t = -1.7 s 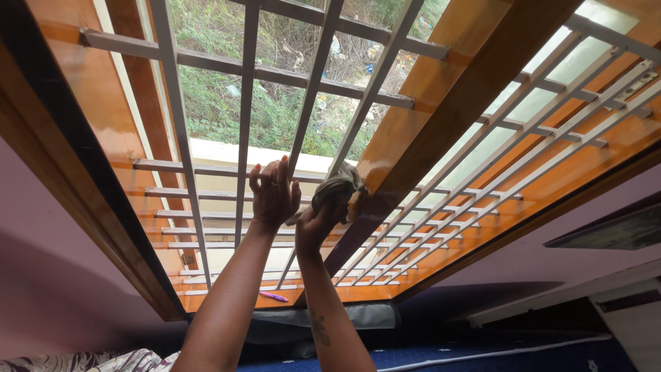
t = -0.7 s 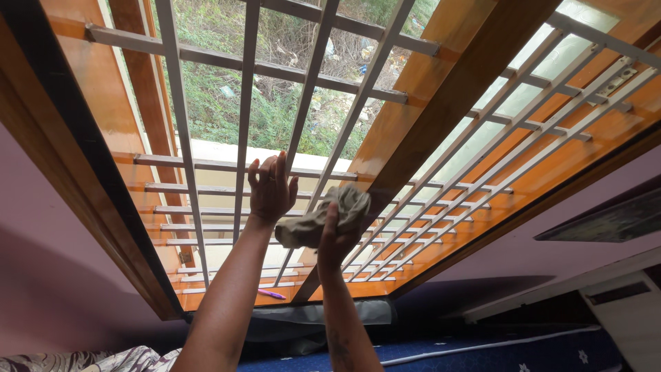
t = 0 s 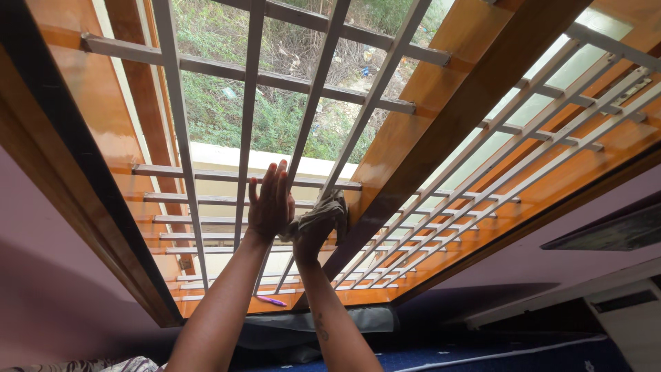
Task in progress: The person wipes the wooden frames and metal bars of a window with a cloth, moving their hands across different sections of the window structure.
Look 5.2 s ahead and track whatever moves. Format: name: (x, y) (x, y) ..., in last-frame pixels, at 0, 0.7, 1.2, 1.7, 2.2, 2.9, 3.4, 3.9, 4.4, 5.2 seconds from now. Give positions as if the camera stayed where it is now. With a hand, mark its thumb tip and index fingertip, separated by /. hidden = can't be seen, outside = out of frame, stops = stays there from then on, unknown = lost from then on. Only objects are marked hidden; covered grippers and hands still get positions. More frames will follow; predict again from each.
grey-green cleaning cloth: (324, 215) (305, 235) (329, 229) (339, 188) (335, 207) (310, 244) (307, 243) (307, 244) (301, 169) (285, 173)
left hand: (284, 192)/(281, 172) (282, 194)/(281, 168) (284, 195)/(282, 172) (286, 196)/(283, 171) (285, 196)/(282, 172) (285, 198)/(283, 172) (285, 199)/(284, 174) (285, 199)/(283, 175) (301, 202)/(297, 176) (239, 154)/(225, 138)
right hand: (303, 217)/(323, 208) (296, 242)/(309, 233) (333, 230)/(352, 218) (319, 187)/(344, 178) (312, 211)/(336, 204) (303, 247)/(327, 232) (308, 232)/(317, 223) (317, 228)/(334, 222) (290, 157)/(312, 145) (289, 157)/(300, 146)

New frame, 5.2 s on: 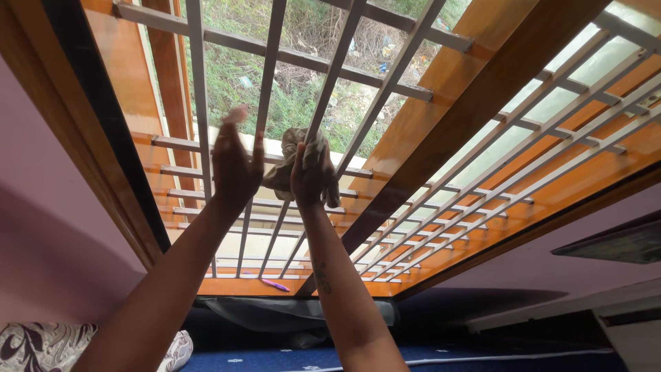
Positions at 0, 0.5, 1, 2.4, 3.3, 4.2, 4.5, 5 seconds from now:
grey-green cleaning cloth: (297, 160) (301, 187) (295, 191) (310, 202) (313, 164) (313, 178) (302, 201) (315, 210)
left hand: (253, 138)/(240, 121) (256, 140)/(257, 127) stops
right hand: (302, 144)/(313, 133) (282, 197)/(283, 190) (273, 187)/(290, 176) (345, 181)/(349, 173) (296, 150)/(298, 147) (324, 180)/(323, 171) (313, 206)/(308, 197) (334, 199)/(355, 191)

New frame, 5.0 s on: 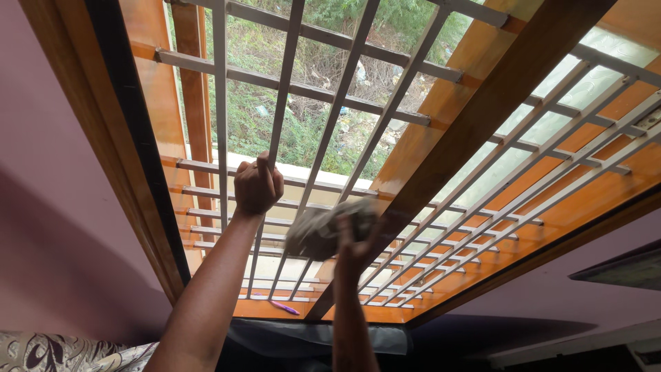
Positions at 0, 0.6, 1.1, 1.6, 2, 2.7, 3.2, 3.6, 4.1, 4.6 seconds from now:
grey-green cleaning cloth: (326, 228) (354, 170) (345, 195) (317, 238) (313, 215) (299, 240) (283, 283) (308, 231) (295, 235) (293, 239)
left hand: (271, 165)/(269, 152) (269, 167)/(269, 154) (274, 171)/(266, 161) (277, 176)/(269, 166) stops
right hand: (345, 218)/(365, 211) (346, 173)/(367, 166) (342, 202)/(354, 201) (321, 237)/(338, 228) (301, 219)/(314, 212) (290, 249)/(300, 242) (290, 270)/(304, 261) (310, 224)/(317, 220) (306, 211)/(305, 208) (299, 213)/(306, 214)

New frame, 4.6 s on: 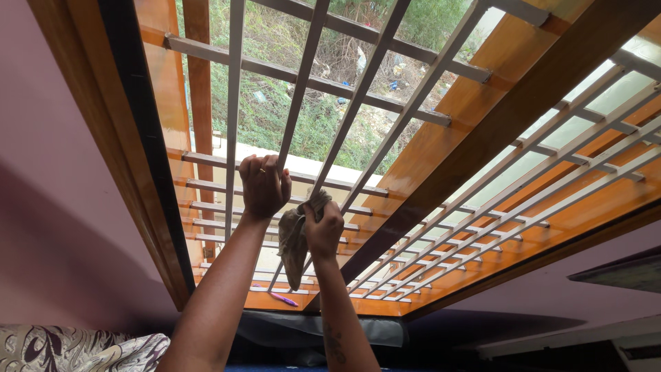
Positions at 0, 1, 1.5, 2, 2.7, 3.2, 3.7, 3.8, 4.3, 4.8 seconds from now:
grey-green cleaning cloth: (297, 231) (290, 242) (328, 227) (335, 228) hidden hidden (453, 72) (458, 76) (463, 69) (483, 41)
left hand: (285, 168)/(278, 157) (285, 169)/(278, 158) (286, 170)/(279, 158) (287, 170)/(279, 158) (288, 174)/(282, 163) (290, 174)/(283, 162) (295, 177)/(285, 164) (295, 178)/(286, 165) (329, 74)/(319, 39) (354, 22)/(323, 35)
right hand: (305, 205)/(312, 207) (293, 227)/(302, 230) (345, 212)/(348, 209) (343, 208)/(364, 204) unknown

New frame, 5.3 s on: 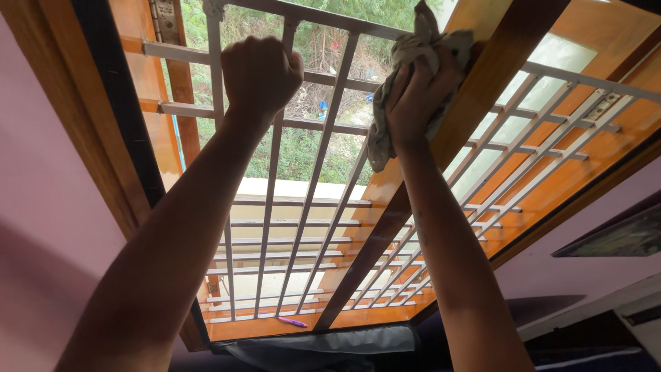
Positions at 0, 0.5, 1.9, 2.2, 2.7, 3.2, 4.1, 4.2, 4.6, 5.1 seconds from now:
grey-green cleaning cloth: (413, 77) (390, 110) (393, 126) (389, 139) (384, 151) (404, 141) (340, 186) (342, 192) (360, 205) (323, 190)
left hand: (287, 51)/(278, 72) (291, 44)/(279, 60) (297, 55)/(280, 35) (297, 61)/(283, 38) (301, 65)/(289, 42) (306, 81)/(294, 56) (286, 148)/(288, 126) (286, 149)/(288, 127) (289, 150)/(292, 128) (288, 154)/(291, 130)
right hand: (407, 68)/(416, 55) (410, 57)/(406, 56) (376, 111)/(401, 101) (367, 105)/(377, 113) (364, 123)/(377, 107) (375, 129)/(402, 123) (353, 165)/(358, 167) (347, 178)/(354, 180) (356, 197)/(369, 202) (325, 167)/(328, 160)

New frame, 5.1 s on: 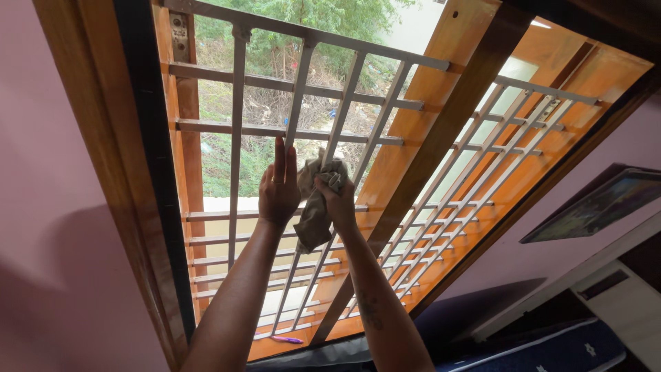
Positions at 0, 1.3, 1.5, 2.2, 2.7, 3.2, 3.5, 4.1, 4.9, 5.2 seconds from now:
grey-green cleaning cloth: (320, 198) (316, 190) (311, 195) (326, 170) (305, 226) (302, 177) (295, 169) (283, 187) (252, 199) (245, 148)
left hand: (287, 169)/(290, 146) (292, 167)/(284, 164) (291, 167)/(284, 163) (289, 166)/(281, 163) (289, 169)/(279, 171) (291, 182)/(284, 175) (273, 192)/(269, 179) (295, 187)/(265, 167) (255, 205)/(225, 185) (237, 167)/(230, 153)
right hand: (320, 177)/(322, 171) (334, 155)/(323, 155) (326, 164)/(320, 168) (325, 130)/(343, 134) (310, 195)/(319, 197) (314, 148)/(307, 143) (293, 157)/(302, 146) (279, 173)/(293, 176) (272, 195)/(283, 194) (243, 156)/(243, 149)

